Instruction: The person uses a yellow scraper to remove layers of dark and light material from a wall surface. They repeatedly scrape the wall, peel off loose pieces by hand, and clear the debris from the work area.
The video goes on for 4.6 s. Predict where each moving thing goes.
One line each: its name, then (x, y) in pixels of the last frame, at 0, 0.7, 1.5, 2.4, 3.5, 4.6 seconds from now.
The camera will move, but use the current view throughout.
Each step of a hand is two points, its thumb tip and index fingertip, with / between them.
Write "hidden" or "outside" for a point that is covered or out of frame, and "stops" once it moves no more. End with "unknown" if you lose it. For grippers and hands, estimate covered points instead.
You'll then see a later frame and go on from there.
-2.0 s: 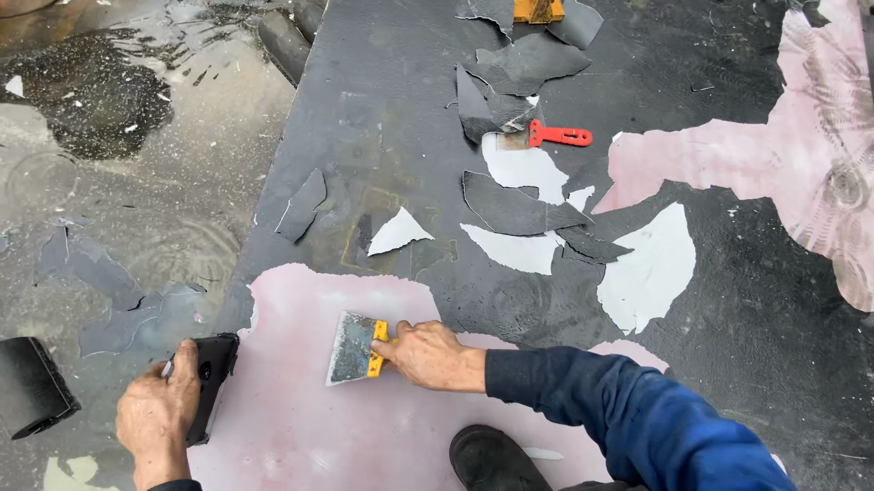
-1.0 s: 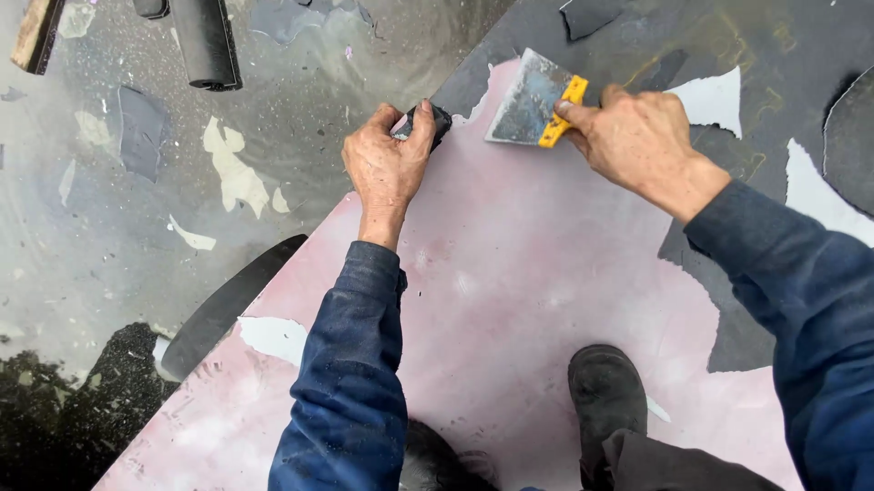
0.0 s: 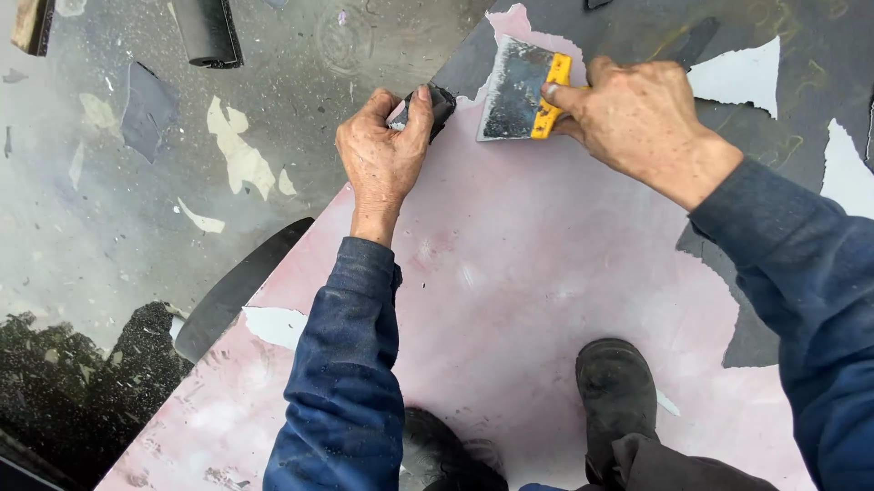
yellow-handled scraper: (538, 94) (656, 295) (645, 314) (650, 260) (520, 225) (468, 207)
left hand: (423, 88)/(402, 125) (410, 134)/(379, 106) (392, 146)/(371, 111) (394, 144)/(369, 142) (425, 117)/(401, 99) (450, 183)/(452, 192)
right hand: (557, 134)/(551, 93) (668, 338)/(675, 284) (663, 339)/(653, 323) (654, 293)/(643, 284) (540, 253)/(554, 237) (457, 225)/(453, 217)

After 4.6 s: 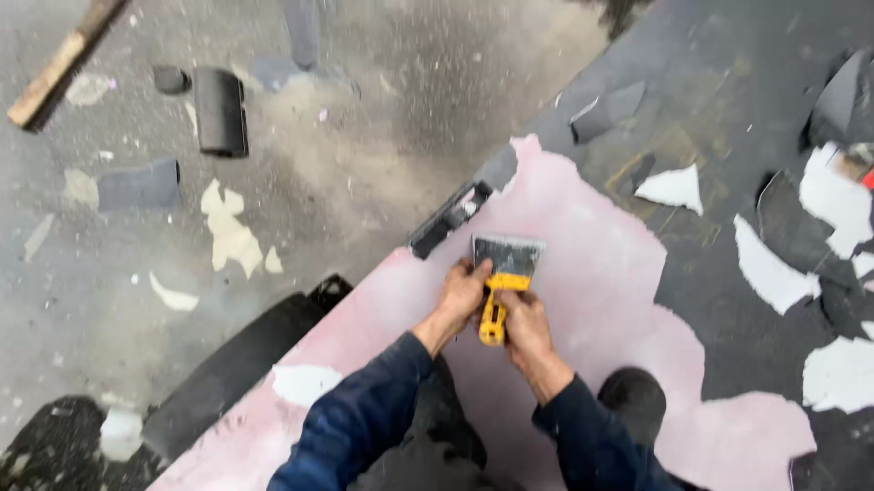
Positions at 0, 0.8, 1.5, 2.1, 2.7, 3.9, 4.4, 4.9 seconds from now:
yellow-handled scraper: (504, 280) (532, 221) (531, 249) (502, 281) (415, 316) (599, 195) (671, 162) (692, 336)
left hand: (488, 262)/(483, 270) (510, 209)/(518, 225) (506, 243)/(512, 242) (481, 261)/(488, 268) (390, 307)/(400, 309) (502, 193)/(469, 148) (492, 199)/(484, 185) (488, 205)/(476, 193)
right hand: (501, 292)/(494, 287) (530, 223)/(527, 227) (530, 251)/(528, 249) (498, 286)/(494, 286) (410, 324)/(411, 332) (595, 200)/(584, 205) (670, 178)/(675, 178) (702, 360)/(702, 341)

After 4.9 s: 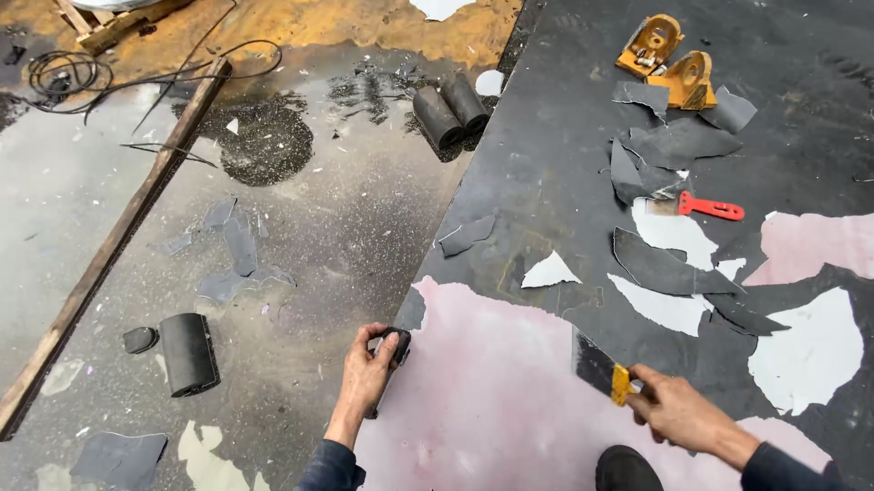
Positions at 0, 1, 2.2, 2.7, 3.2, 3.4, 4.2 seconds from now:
yellow-handled scraper: (612, 378) (625, 324) (580, 448) (623, 429) (640, 446) (642, 432) (677, 441)
left hand: (394, 339)/(386, 332) (386, 318)/(384, 331) (394, 316)/(384, 326) (426, 297)/(410, 261) (629, 266)/(625, 230) (597, 311)/(576, 302) (567, 338)/(564, 343)
right hand: (627, 397)/(625, 378) (634, 361)/(660, 289) (590, 456)/(582, 425) (635, 433)/(634, 432) (650, 409)/(644, 411) (645, 430)/(638, 434) (688, 453)/(677, 460)

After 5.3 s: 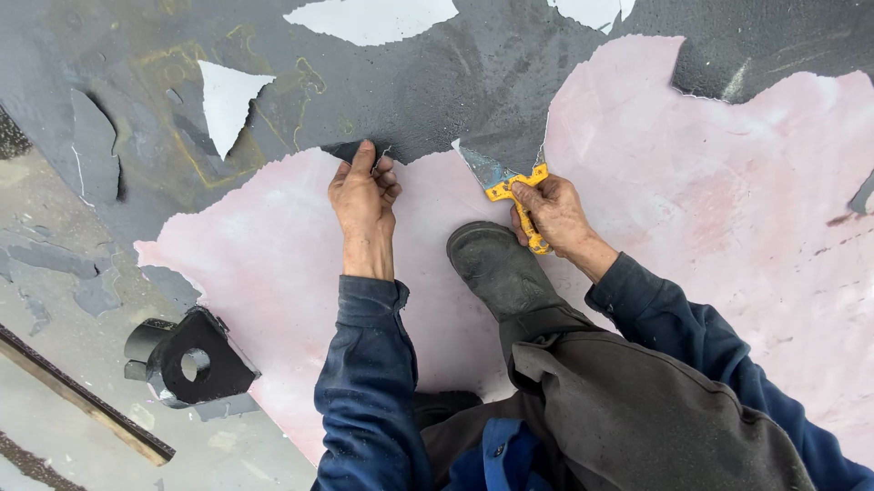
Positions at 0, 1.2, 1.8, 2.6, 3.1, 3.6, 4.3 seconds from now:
yellow-handled scraper: (515, 181) (563, 161) (548, 120) outside (503, 99) (544, 144) (459, 142)
small dark gray paint flake: (407, 140) (513, 110) (314, 75) (281, 77) stops
left hand: (367, 141)/(370, 150) (508, 104)/(508, 133) (324, 94)/(358, 99) (443, 142)/(464, 147) (431, 142)/(418, 126) (390, 140)/(354, 125) (407, 155)/(431, 169)
right hand: (515, 185)/(512, 193) (570, 170)/(560, 182) (549, 127)/(543, 141) outside (511, 110)/(508, 129) (554, 157)/(554, 173) (456, 142)/(454, 151)

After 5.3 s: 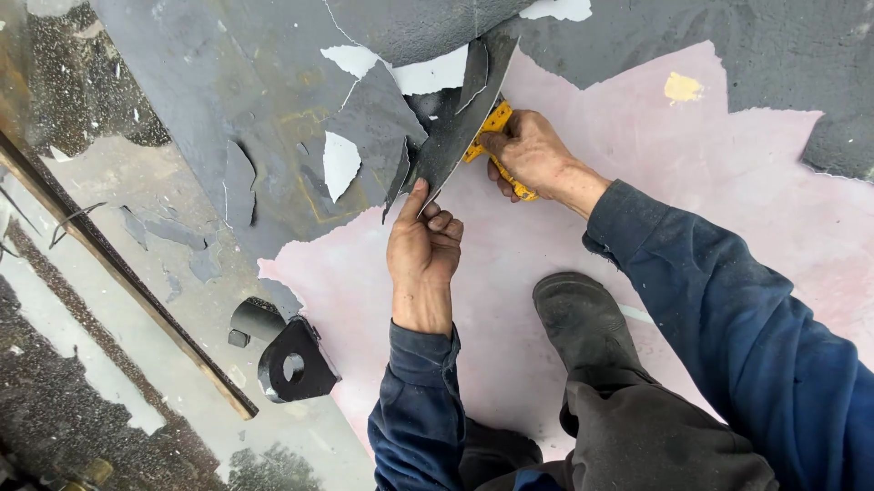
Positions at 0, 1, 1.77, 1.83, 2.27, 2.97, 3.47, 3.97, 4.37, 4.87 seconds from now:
yellow-handled scraper: (492, 134) (287, 88) (435, 228) (402, 209) (347, 177) (256, 198) (323, 250) (317, 240) (310, 230) (298, 213)
large dark gray paint sheet: (457, 102) (146, 68) outside outside hidden hidden hidden hidden hidden hidden
gray paint sheet with white underside: hidden hidden (382, 104) (350, 73) (285, 73) (57, 294) hidden hidden hidden hidden
small gray and white paint flake: hidden hidden hidden hidden hidden hidden (269, 212) (269, 212) (281, 207) (286, 200)
left hand: (419, 187)/(422, 197) (24, 194)/(66, 173) (369, 186)/(361, 171) (357, 182)/(350, 172) (281, 179)/(270, 168) (95, 314)/(119, 307) (224, 238)/(197, 222) (303, 235)/(270, 207) (295, 234)/(276, 217) (295, 230)/(267, 213)
right hand: (483, 138)/(483, 149) (307, 107)/(313, 75) (429, 229)/(442, 244) (402, 219)/(415, 235) (347, 187)/(357, 195) (258, 217)/(273, 225) (321, 260)/(334, 266) (311, 246)/(322, 252) (305, 242)/(317, 252) (297, 225)/(308, 232)

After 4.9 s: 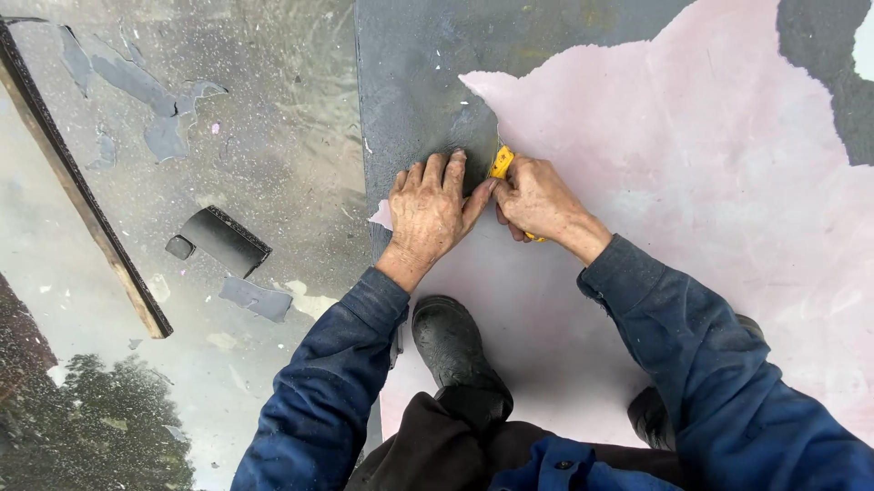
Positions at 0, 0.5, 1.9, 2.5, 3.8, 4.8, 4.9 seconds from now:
yellow-handled scraper: (503, 166) (457, 180) (438, 222) (415, 190) (423, 245) (452, 265) (460, 269)
small gray and white paint flake: (471, 140) (430, 100) (283, 103) (283, 103) hidden hidden hidden
left hand: (490, 185)/(461, 152) (459, 108)/(412, 129) (406, 212)/(432, 219) (388, 167)/(401, 167) (416, 253)/(448, 250) (425, 262)/(456, 257) (431, 261)/(459, 258)
right hand: (497, 181)/(503, 193) (463, 202)/(484, 197) (433, 238)/(434, 251) (398, 208)/(400, 224) (427, 264)/(446, 267) (442, 286)/(453, 288) (444, 286)/(454, 286)

